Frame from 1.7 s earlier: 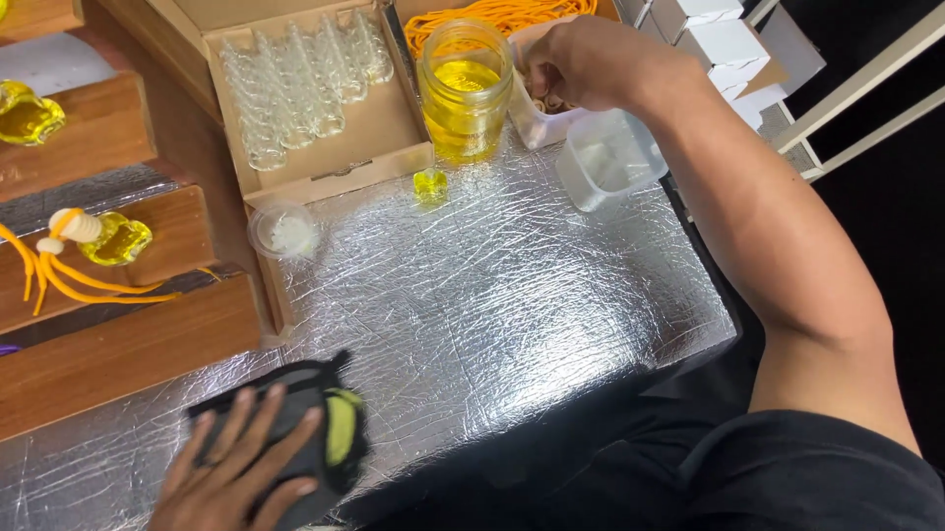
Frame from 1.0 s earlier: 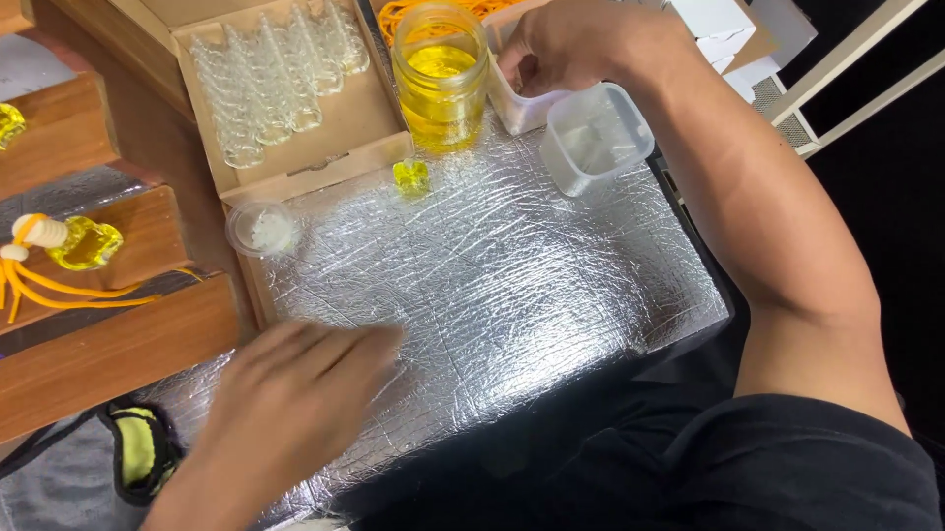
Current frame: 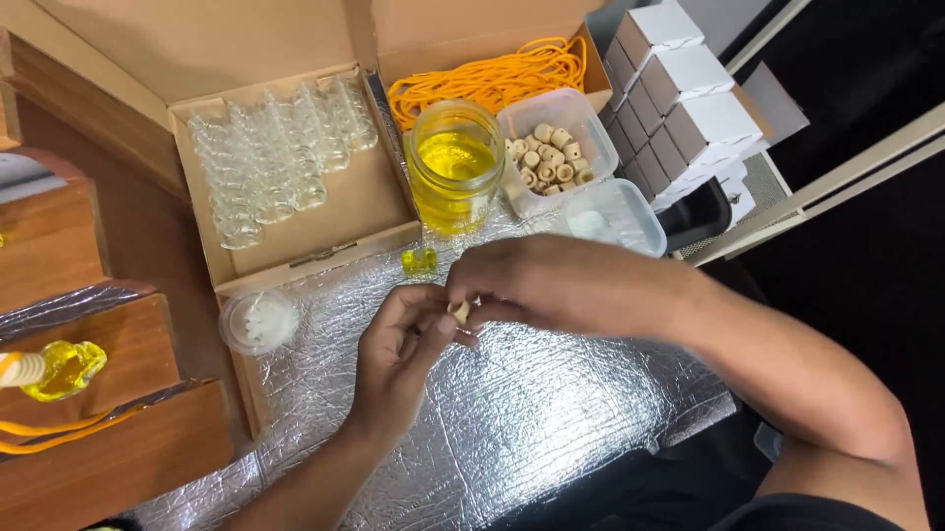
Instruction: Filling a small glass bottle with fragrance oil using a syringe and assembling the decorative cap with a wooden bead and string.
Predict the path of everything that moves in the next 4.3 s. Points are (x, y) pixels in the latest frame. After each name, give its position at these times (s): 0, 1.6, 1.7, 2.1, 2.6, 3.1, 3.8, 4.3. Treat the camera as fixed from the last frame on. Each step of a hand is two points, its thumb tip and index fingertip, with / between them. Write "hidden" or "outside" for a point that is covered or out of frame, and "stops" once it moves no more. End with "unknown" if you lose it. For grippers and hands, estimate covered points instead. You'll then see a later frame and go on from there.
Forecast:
ribbed wooden bottle cap: (461, 313) (470, 324) (466, 323) (461, 319) (443, 309) (418, 300) (422, 300) (429, 298)
length of orange cord: hidden hidden hidden (516, 267) (493, 233) (460, 280) (475, 299) (482, 312)
left hand: (451, 325)/(453, 303) (464, 325)/(471, 319) (460, 322)/(468, 316) (454, 321)/(463, 286) (436, 310)/(453, 304) (408, 303)/(420, 285) (413, 300)/(432, 291) (424, 305)/(424, 291)

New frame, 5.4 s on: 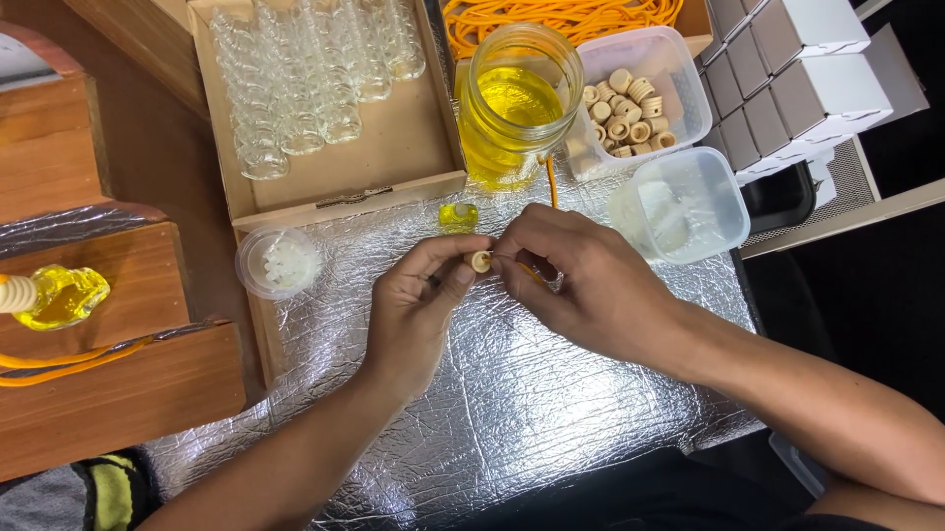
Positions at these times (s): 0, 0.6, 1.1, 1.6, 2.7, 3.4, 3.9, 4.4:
ribbed wooden bottle cap: (480, 261) (474, 251) (452, 250) (456, 251) (481, 262) (493, 269) stops
length of orange cord: (540, 271) (558, 260) (557, 235) hidden (541, 264) (560, 261) stops
small round wooden bead: hidden hidden (531, 216) hidden (508, 210) stops
left hand: (476, 272)/(482, 240) (470, 269)/(475, 241) (458, 265)/(461, 238) (462, 271)/(470, 236) (481, 279)/(478, 243) (496, 284)/(483, 254) (485, 279)/(480, 252) (483, 280)/(480, 257)
right hand: (499, 272)/(491, 267) (494, 255)/(481, 262) (544, 223)/(544, 223) (538, 219)/(535, 219) (510, 273)/(505, 263) (497, 267)/(484, 263) (507, 260)/(492, 255) (506, 261)/(492, 255)

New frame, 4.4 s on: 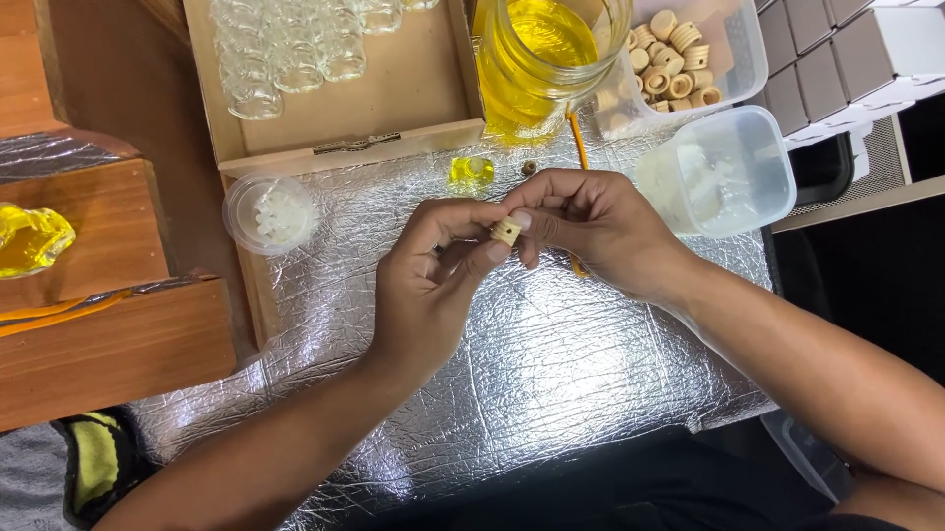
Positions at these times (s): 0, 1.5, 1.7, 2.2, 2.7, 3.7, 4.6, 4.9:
ribbed wooden bottle cap: (506, 232) (497, 215) (499, 214) (499, 216) (500, 220) (491, 239) (509, 238) (517, 231)
length of orange cord: (576, 233) (568, 237) (572, 238) (569, 218) (574, 222) (548, 239) (590, 163) (596, 154)
left hand: (498, 244)/(495, 219) (486, 229)/(473, 198) (483, 227)/(484, 206) (481, 232)/(486, 202) (483, 233)/(480, 217) (475, 233)/(484, 229) (486, 238)/(489, 234) (488, 238)/(496, 229)
right hand: (522, 225)/(507, 218) (519, 213)/(521, 179) (519, 212)/(524, 186) (529, 229)/(524, 205) (525, 237)/(517, 215) (517, 273)/(508, 235) (512, 258)/(506, 227) (521, 249)/(516, 224)

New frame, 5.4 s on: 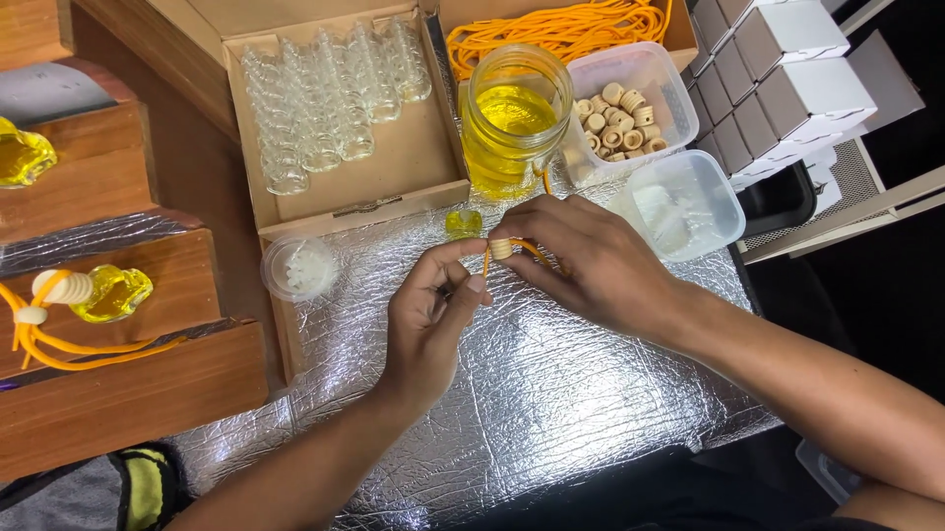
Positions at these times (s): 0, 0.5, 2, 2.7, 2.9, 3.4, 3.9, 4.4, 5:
ribbed wooden bottle cap: (501, 248) (505, 240) (505, 256) (517, 250) (520, 245) (523, 238) (498, 251) (536, 172) (496, 270)
length of orange cord: (534, 251) (533, 242) (532, 252) (540, 244) (542, 239) (547, 232) (537, 250) (561, 252) (541, 271)
left hand: (479, 284)/(484, 249) (493, 300)/(485, 238) (489, 297)/(488, 270) (500, 301)/(502, 249) (504, 306)/(503, 244) (506, 311)/(502, 237) (511, 315)/(520, 261) (555, 448)/(537, 445) (469, 306)/(470, 278)
right hand: (500, 268)/(494, 241) (505, 259)/(501, 229) (508, 279)/(498, 247) (517, 270)/(511, 240) (518, 264)/(516, 237) (523, 255)/(520, 230) (501, 272)/(497, 242) (530, 193)/(540, 166) (501, 294)/(491, 262)

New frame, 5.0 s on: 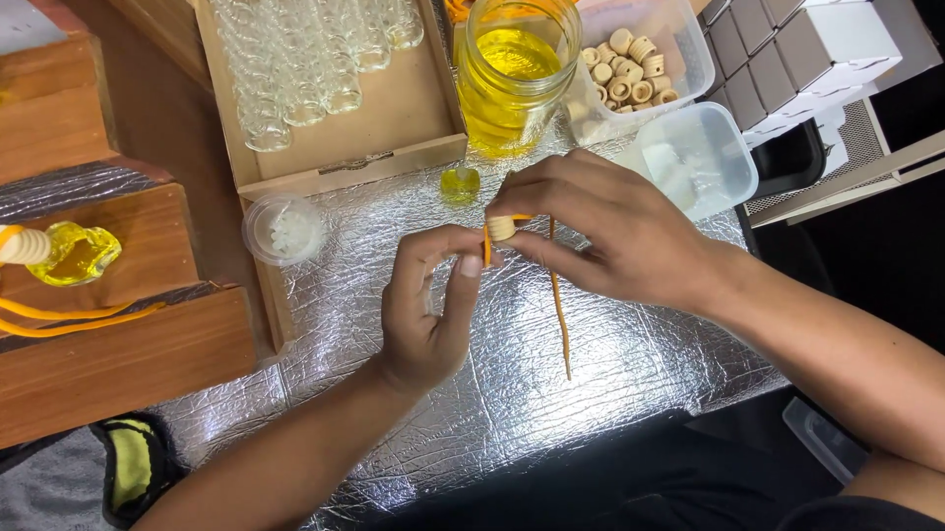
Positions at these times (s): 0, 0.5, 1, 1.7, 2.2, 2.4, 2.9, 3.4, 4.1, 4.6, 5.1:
ribbed wooden bottle cap: (501, 227) (501, 229) (502, 212) (518, 201) (529, 197) (518, 223) (494, 255) (492, 247) (510, 230) (522, 203) (547, 171)
length of orange cord: (549, 229) (557, 279) (556, 269) (566, 226) (567, 205) (538, 224) (519, 245) (490, 267) (503, 268) (523, 259) (543, 254)
left hand: (471, 267)/(472, 236) (477, 253)/(477, 228) (472, 251)/(484, 209) (491, 268)/(497, 196) (506, 279)/(505, 192) (488, 266)/(500, 221) (482, 251)/(476, 234) (489, 254)/(473, 222) (497, 257)/(514, 231) (521, 287)/(536, 276) (541, 363)/(555, 370)
right hand: (506, 253)/(496, 219) (501, 246)/(501, 216) (498, 224)/(504, 199) (519, 209)/(520, 184) (525, 205)/(530, 179) (517, 246)/(524, 218) (499, 273)/(489, 242) (497, 268)/(469, 242) (512, 251)/(490, 225) (525, 210)/(511, 188) (549, 182)/(540, 158)

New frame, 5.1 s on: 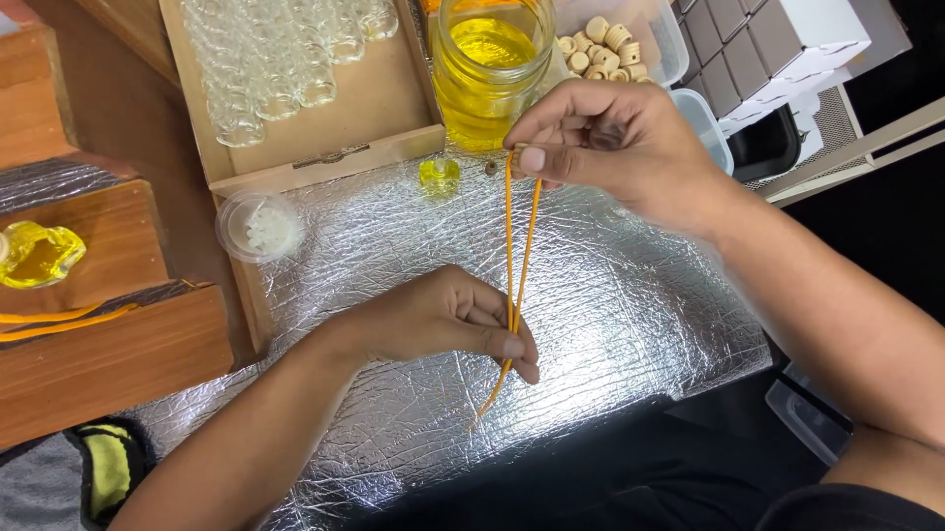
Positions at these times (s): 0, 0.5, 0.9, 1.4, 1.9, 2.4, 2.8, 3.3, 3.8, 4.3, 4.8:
ribbed wooden bottle cap: (521, 159) (512, 193) (491, 218) (483, 197) (481, 195) (483, 196) (484, 194) (487, 191) (484, 197) (494, 193) (520, 144)
length of orange cord: (520, 243) (510, 262) (492, 286) (486, 268) (482, 267) (481, 269) (480, 268) (481, 264) (479, 267) (486, 253) (515, 236)
left hand: (520, 352)/(536, 359) (494, 271)/(531, 245) (475, 224)/(477, 211) (464, 216)/(473, 197) (461, 219)/(471, 196) (460, 221)/(474, 192) (460, 222)/(474, 192) (461, 228)/(477, 190) (452, 217)/(462, 195) (451, 217)/(511, 211) (514, 285)/(537, 288)
right hand: (523, 170)/(514, 146) (518, 198)/(500, 175) (502, 222)/(485, 202) (493, 201)/(486, 185) (490, 198)/(482, 182) (490, 197)/(485, 185) (490, 196)/(485, 184) (493, 191)/(488, 184) (491, 195)/(485, 185) (508, 189)/(500, 175) (528, 149)/(536, 133)

